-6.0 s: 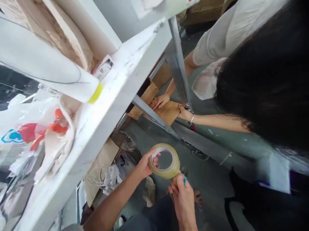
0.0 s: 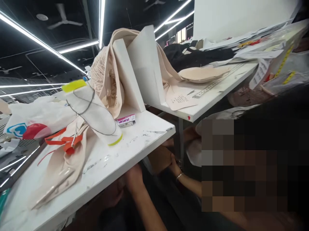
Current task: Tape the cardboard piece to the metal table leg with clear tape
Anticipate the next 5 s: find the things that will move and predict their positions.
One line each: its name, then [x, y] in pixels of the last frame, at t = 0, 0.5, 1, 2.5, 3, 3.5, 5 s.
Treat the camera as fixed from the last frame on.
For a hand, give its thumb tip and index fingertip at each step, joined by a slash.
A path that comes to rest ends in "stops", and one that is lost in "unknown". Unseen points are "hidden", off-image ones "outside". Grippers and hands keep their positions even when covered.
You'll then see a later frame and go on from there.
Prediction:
roll of clear tape: hidden hidden [129, 181] [118, 172] [128, 160] [132, 161] hidden
right hand: [122, 167]/[122, 166] [123, 170]/[120, 167] [121, 160]/[121, 158] [143, 194]/[146, 198] unknown

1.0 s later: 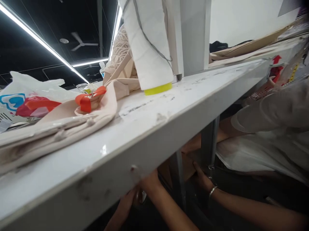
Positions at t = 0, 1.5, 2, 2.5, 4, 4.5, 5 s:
roll of clear tape: [141, 195] [127, 180] [140, 164] [144, 166] hidden [140, 171] [140, 163]
left hand: [139, 182]/[141, 177] [136, 155]/[137, 160] [151, 149]/[153, 155] [156, 153]/[156, 158] unknown
right hand: [131, 163]/[131, 161] [168, 215]/[171, 224] unknown

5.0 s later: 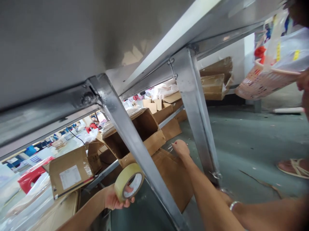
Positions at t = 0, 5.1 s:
roll of clear tape: [129, 183] [177, 138]
left hand: [132, 190]/[132, 194] [143, 173]/[144, 176]
right hand: [170, 144]/[173, 145] [188, 188]/[177, 186]

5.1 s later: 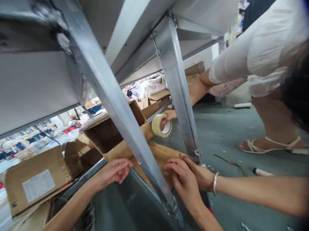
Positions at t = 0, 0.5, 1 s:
roll of clear tape: [162, 125] [143, 150] [132, 167]
left hand: [130, 164]/[131, 168] [142, 126]/[149, 136] [137, 148]/[140, 160]
right hand: [174, 171]/[164, 170] [172, 175]/[164, 178] [169, 177]/[161, 178]

